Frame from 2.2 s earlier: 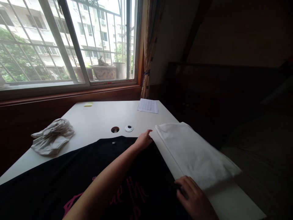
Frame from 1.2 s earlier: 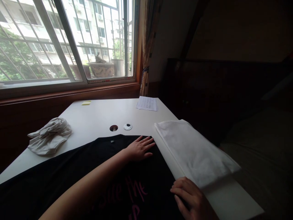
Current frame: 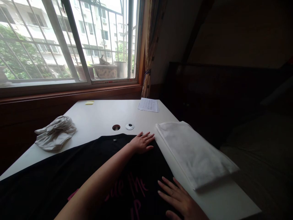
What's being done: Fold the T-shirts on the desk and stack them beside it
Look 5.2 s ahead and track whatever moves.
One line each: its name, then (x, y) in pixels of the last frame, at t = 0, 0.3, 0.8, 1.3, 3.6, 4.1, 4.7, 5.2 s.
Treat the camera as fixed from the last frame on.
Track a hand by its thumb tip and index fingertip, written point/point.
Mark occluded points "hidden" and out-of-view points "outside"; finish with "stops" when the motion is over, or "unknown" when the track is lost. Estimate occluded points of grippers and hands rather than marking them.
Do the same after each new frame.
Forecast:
black T-shirt with pink lettering: (117, 193) (117, 193) (117, 193) (117, 193) (117, 195) (116, 196) (114, 198) (119, 196)
left hand: (153, 148)/(156, 138) (151, 147)/(154, 137) (123, 165)/(130, 152) (94, 156)/(95, 144) outside outside outside/(49, 215) outside/(15, 216)
right hand: (167, 213)/(158, 191) (169, 212)/(158, 193) (161, 179)/(156, 161) (142, 147)/(146, 138) (151, 148)/(150, 145) stops

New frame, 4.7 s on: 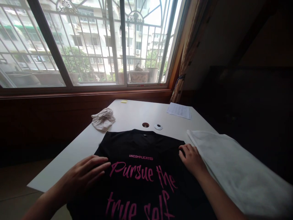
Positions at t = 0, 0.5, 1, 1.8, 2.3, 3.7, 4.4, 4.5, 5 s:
black T-shirt with pink lettering: (137, 186) (139, 188) (136, 184) (139, 177) (139, 176) (140, 180) (145, 170) (145, 169) (145, 164)
left hand: (97, 172)/(108, 166) (83, 177)/(86, 161) (87, 170)/(89, 166) (83, 173)/(86, 173) (88, 172)/(86, 175) (111, 132)/(111, 127) (122, 124)/(124, 121) (128, 127)/(130, 124) (138, 133)/(137, 127)
right hand: (181, 151)/(180, 149) (181, 150)/(180, 148) (125, 139)/(125, 138) (107, 133)/(108, 134) (109, 133)/(110, 131) (180, 141)/(182, 142) (180, 133)/(179, 132) (174, 132)/(172, 130) (152, 134)/(155, 129)

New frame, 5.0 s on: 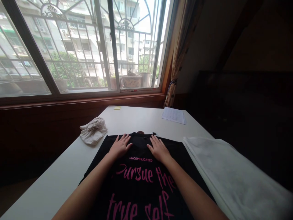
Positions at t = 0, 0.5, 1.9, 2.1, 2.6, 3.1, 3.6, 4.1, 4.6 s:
right hand: (148, 145)/(150, 138) (160, 144)/(160, 138) (153, 145)/(157, 138) stops

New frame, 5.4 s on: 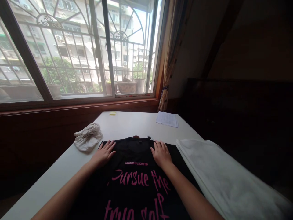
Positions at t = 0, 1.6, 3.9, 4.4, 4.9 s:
black T-shirt with pink lettering: (136, 191) (136, 191) (145, 196) stops
left hand: (115, 152)/(116, 143) (103, 167)/(105, 155) (89, 163)/(90, 156) (133, 142)/(133, 140) (127, 138)/(127, 138)
right hand: (153, 148)/(154, 142) (151, 145)/(152, 139) (211, 179)/(214, 184) unknown

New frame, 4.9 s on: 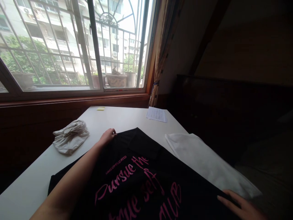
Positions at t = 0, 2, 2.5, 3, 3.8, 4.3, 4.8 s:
black T-shirt with pink lettering: (135, 191) (141, 179) (141, 179) (144, 176) (137, 170) (137, 171) (137, 166)
right hand: (221, 196)/(219, 193) (198, 141)/(200, 141) (204, 159)/(207, 154) (210, 173)/(214, 164) (186, 146)/(188, 139) (179, 137)/(180, 141) (175, 125)/(177, 125)

